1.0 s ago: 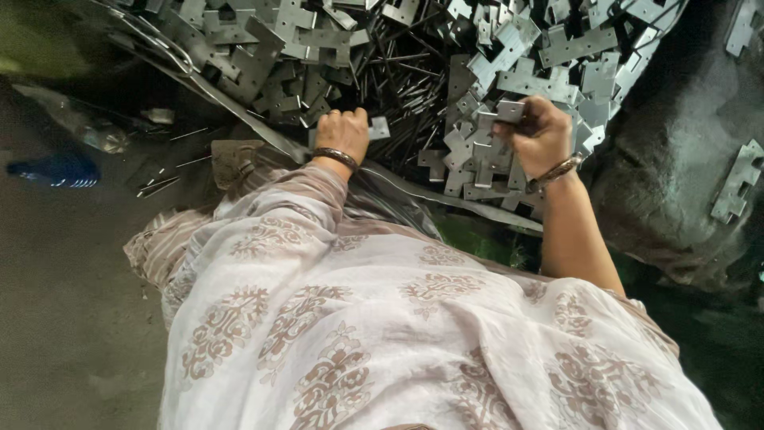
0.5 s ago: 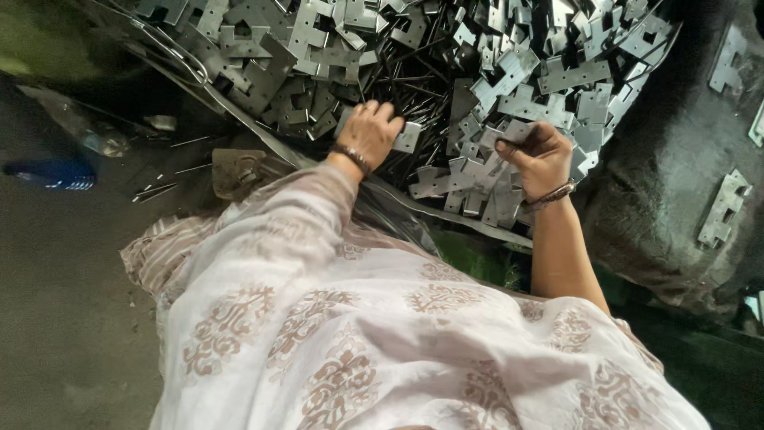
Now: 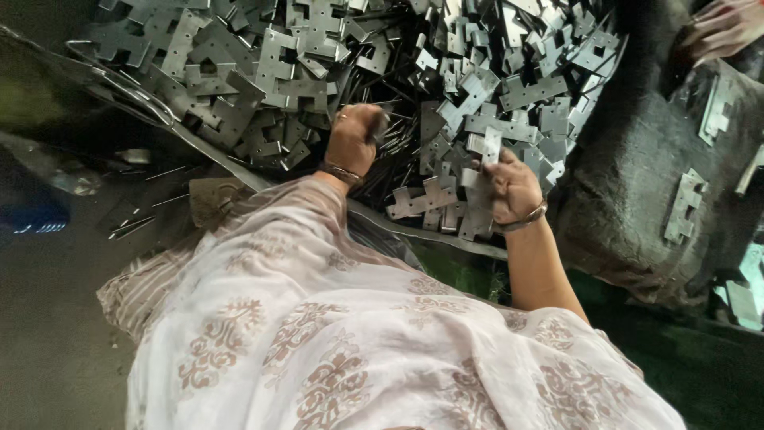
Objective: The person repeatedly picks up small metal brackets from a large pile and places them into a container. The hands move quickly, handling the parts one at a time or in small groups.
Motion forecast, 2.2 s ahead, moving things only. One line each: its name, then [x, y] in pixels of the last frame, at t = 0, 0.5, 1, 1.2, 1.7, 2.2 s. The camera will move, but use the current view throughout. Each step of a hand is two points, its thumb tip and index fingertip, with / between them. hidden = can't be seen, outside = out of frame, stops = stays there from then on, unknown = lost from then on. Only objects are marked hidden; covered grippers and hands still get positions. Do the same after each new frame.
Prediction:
notched metal hinge leaf: [380, 124] [357, 171] [446, 139] [516, 133] [660, 171] [666, 175]
notched metal hinge leaf: [483, 182] [369, 180] [456, 135] [533, 134] [657, 169] [658, 171]
notched metal hinge leaf: hidden hidden hidden hidden [295, 136] [336, 122]
left hand: [368, 122]/[374, 119] [352, 142]/[384, 155] [279, 133]/[278, 123] [276, 141]/[277, 135] [287, 146]/[290, 130] [333, 126]/[328, 105]
right hand: [492, 160]/[487, 143] [397, 197]/[382, 182] [468, 166]/[454, 140] [519, 159]/[519, 144] [638, 190]/[658, 172] [469, 170]/[491, 138]

